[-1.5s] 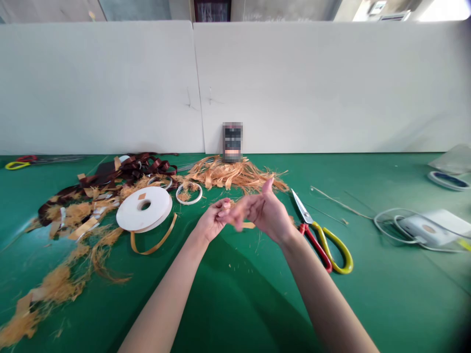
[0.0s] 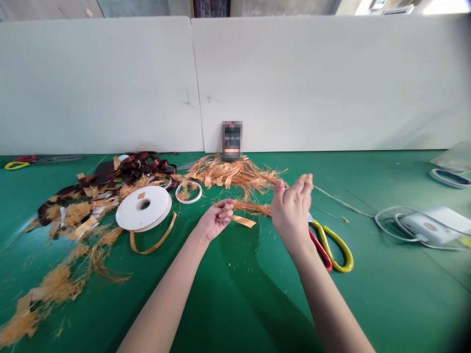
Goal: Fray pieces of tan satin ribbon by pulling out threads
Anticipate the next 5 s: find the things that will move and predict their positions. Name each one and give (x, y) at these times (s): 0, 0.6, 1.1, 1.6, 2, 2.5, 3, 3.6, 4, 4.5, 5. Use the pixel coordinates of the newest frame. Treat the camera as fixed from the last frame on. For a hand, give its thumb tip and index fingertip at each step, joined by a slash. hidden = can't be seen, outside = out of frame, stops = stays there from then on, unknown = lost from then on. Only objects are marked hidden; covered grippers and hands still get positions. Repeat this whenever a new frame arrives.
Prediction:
tan satin ribbon piece with frayed end: (239, 220) (232, 214) (237, 217) (229, 231) (237, 231) (232, 234) (232, 231) (244, 209) (248, 221) (247, 224) (245, 215)
bunch of frayed tan ribbon strands: (258, 209) (258, 209) (258, 209) (258, 209) (262, 201) (266, 198) stops
left hand: (230, 209)/(228, 202) (227, 205)/(225, 200) (230, 211)/(230, 203) (225, 207)/(221, 202) (229, 217)/(224, 210) (227, 216)/(223, 208) (227, 213)/(224, 206) (229, 208)/(233, 202) (207, 221)/(207, 208) (249, 234)/(242, 211) (253, 195)/(256, 185)
right hand: (279, 179)/(298, 174) (268, 185)/(236, 217) unknown

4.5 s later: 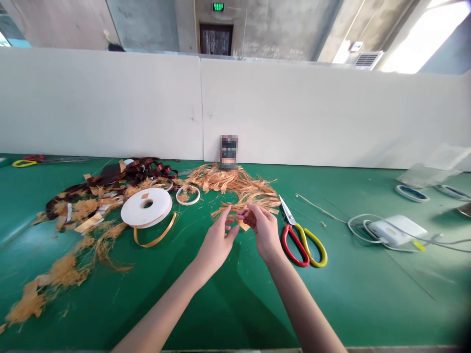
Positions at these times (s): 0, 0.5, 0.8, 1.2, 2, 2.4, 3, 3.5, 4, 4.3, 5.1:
tan satin ribbon piece with frayed end: (238, 220) (236, 211) (229, 204) (224, 210) (226, 184) (223, 192) (220, 202) (230, 190) (224, 199) (226, 205) (228, 210)
left hand: (239, 229)/(234, 209) (243, 195)/(246, 187) (239, 198)/(244, 191) (237, 200)/(241, 183) (230, 182)/(229, 184) (230, 194)/(231, 197) (213, 196)/(214, 205) (239, 187)/(242, 184) (234, 184)/(243, 171) (239, 190)/(241, 169) (239, 199)/(238, 178)
right hand: (248, 203)/(245, 212) (258, 172)/(246, 173) (263, 157)/(244, 179) unknown

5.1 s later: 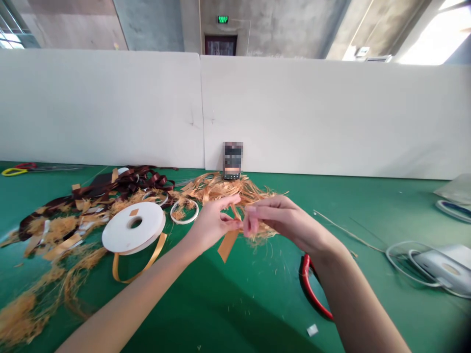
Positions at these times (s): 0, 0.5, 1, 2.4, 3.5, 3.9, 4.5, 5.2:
tan satin ribbon piece with frayed end: (230, 238) (233, 240) (228, 241) (223, 244) (220, 236) (222, 238) (223, 234) (226, 233)
left hand: (245, 224)/(244, 196) (243, 224)/(238, 195) (239, 227)/(234, 198) (235, 227)/(232, 198) (230, 221)/(225, 194) (232, 223)/(227, 197) (232, 220)/(227, 194) (234, 218)/(229, 194)
right hand: (247, 206)/(249, 227) (247, 213)/(254, 231) (242, 225)/(246, 239) (265, 245)/(235, 254) (266, 242)/(231, 242) (258, 234)/(227, 200) (268, 231)/(236, 214) (267, 245)/(228, 253)

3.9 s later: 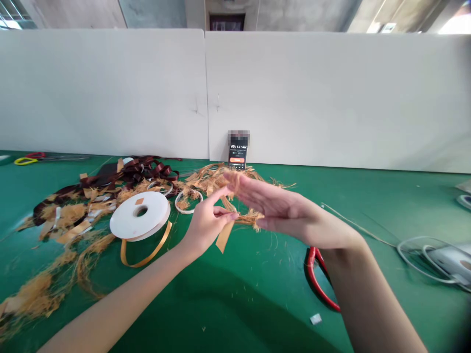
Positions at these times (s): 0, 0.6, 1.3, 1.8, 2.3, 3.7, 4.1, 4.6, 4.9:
tan satin ribbon piece with frayed end: (227, 227) (227, 224) (230, 222) (233, 222) (235, 221) (231, 210) (229, 208) stops
small wad of tan threads: hidden hidden hidden hidden hidden hidden hidden (251, 226) (249, 242)
left hand: (237, 213)/(232, 187) (237, 210)/(233, 184) (239, 208)/(234, 184) (243, 204)/(237, 180) (243, 203)/(238, 181) (240, 195)/(232, 174) (237, 195)/(230, 174) (237, 192)/(228, 172) (237, 193)/(229, 177)
right hand: (265, 224)/(233, 188) (274, 222)/(242, 204) (273, 236)/(233, 242) (267, 228)/(232, 225) (267, 219)/(234, 207) (271, 215)/(242, 204) (269, 212)/(241, 195) (274, 228)/(247, 232) (272, 232)/(248, 241)

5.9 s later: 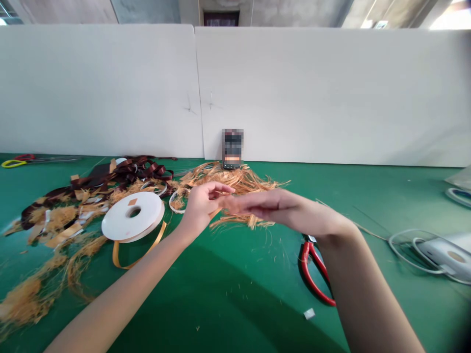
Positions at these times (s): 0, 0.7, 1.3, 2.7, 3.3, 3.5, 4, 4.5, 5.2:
tan satin ribbon piece with frayed end: (216, 209) (225, 206) (233, 199) (225, 200) (220, 198) (222, 201) (224, 200) (222, 218) (225, 243)
small wad of tan threads: (230, 204) (241, 200) (248, 192) (282, 232) (268, 231) (225, 190) (234, 199) (249, 215) (231, 272)
left hand: (235, 197)/(232, 192) (236, 195)/(230, 178) (240, 201)/(232, 177) (235, 198)/(229, 172) (226, 196)/(222, 172) (228, 200)/(226, 175) (231, 200)/(225, 175) (215, 234)/(225, 219) (223, 286)/(231, 284)
right hand: (258, 217)/(227, 210) (262, 213)/(234, 205) (264, 202)/(244, 193) (252, 218)/(281, 238) (280, 221)/(259, 237) (270, 217)/(227, 203) (264, 205)/(234, 205) (251, 237)/(244, 209) (240, 314)/(235, 276)

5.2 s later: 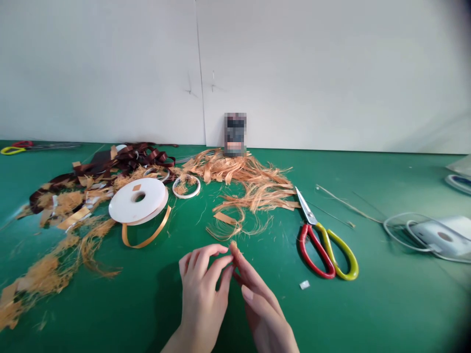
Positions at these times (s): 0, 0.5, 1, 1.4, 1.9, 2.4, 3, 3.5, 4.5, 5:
tan satin ribbon piece with frayed end: (231, 222) (231, 222) (231, 222) (231, 222) (228, 225) (281, 245) (232, 233) (224, 233) stops
scissors with red and yellow handles: (319, 233) (319, 233) (319, 233) (319, 233) (319, 233) (319, 233) (319, 233) (321, 237) (334, 268) (322, 262)
small wad of tan threads: (235, 249) (232, 253) (212, 247) (232, 270) (249, 265) (325, 249) (279, 238) stops
left hand: (227, 261)/(235, 260) (227, 262)/(233, 266) (207, 255)/(212, 257) (214, 229)/(223, 229) (213, 217)/(213, 224) (248, 242)/(253, 237) (211, 265)/(219, 249) (251, 258)/(252, 244) (250, 252)/(254, 239) (250, 252)/(255, 240)
right hand: (244, 283)/(239, 252) (237, 290)/(237, 255) (287, 278)/(276, 270) (279, 270)/(286, 261) (257, 261)/(257, 273) (339, 237)/(351, 236) (341, 245)/(344, 241) (320, 249)/(329, 251) (347, 288)/(347, 266) (338, 276)/(342, 271)

